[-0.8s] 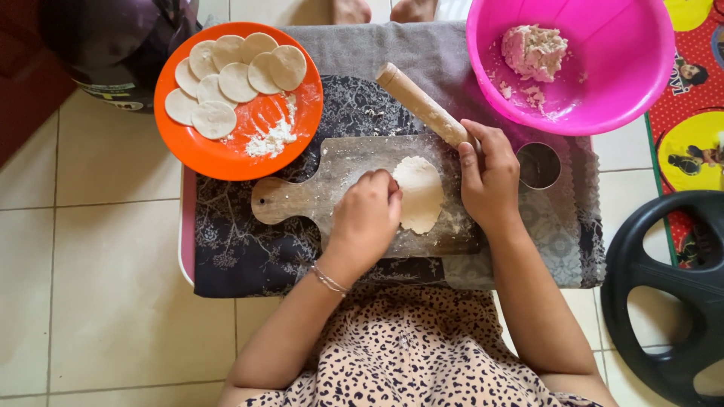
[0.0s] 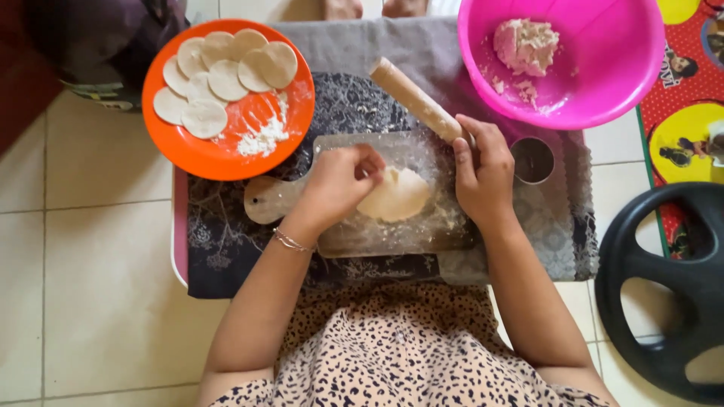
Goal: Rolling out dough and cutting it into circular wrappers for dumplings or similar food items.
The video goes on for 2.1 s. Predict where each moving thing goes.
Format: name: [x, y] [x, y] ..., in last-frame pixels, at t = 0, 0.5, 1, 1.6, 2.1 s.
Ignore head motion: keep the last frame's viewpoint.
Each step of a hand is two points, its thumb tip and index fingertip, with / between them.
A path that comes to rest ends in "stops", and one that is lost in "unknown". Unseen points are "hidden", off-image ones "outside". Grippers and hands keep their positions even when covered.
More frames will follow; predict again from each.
wooden rolling pin: [425, 107] [426, 109] [382, 197] [391, 192] [391, 196]
left hand: [381, 180]/[380, 171] [429, 226]/[407, 178] [358, 166]/[346, 129] [368, 149]/[344, 104] [365, 155]/[341, 111]
right hand: [459, 140]/[456, 118] [460, 143]/[458, 119] [421, 208]/[421, 186] [419, 165]/[433, 126] [419, 169]/[434, 128]

